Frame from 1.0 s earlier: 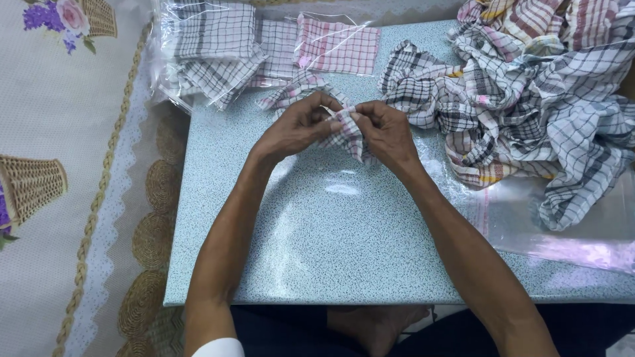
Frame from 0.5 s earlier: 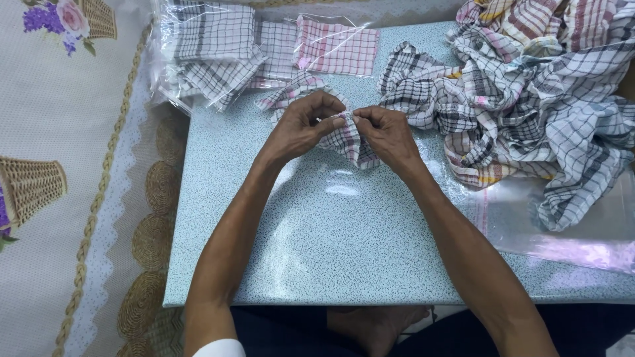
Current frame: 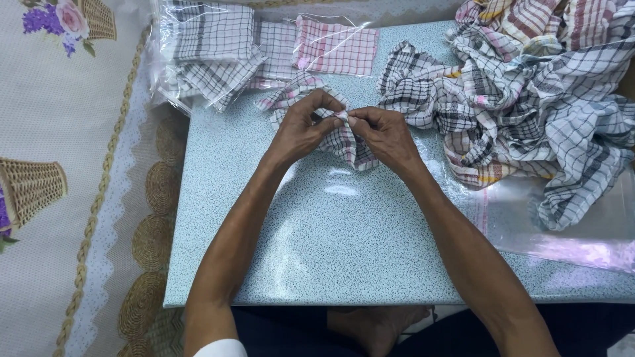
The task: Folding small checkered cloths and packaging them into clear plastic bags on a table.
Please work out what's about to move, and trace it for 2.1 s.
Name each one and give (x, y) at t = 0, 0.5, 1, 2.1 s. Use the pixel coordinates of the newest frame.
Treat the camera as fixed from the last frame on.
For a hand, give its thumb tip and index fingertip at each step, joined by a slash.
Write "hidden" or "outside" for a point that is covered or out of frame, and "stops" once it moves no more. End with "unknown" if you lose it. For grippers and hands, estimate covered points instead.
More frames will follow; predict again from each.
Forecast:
white checkered cloth with pink stripes: (327, 121) (324, 117) (325, 122) (362, 128)
left hand: (342, 123)/(343, 112) (306, 98)/(308, 91) (340, 119)/(339, 110) (312, 155)/(316, 152)
right hand: (351, 118)/(344, 114) (363, 114)/(369, 99) (350, 122)/(347, 115) (423, 81)/(422, 73)

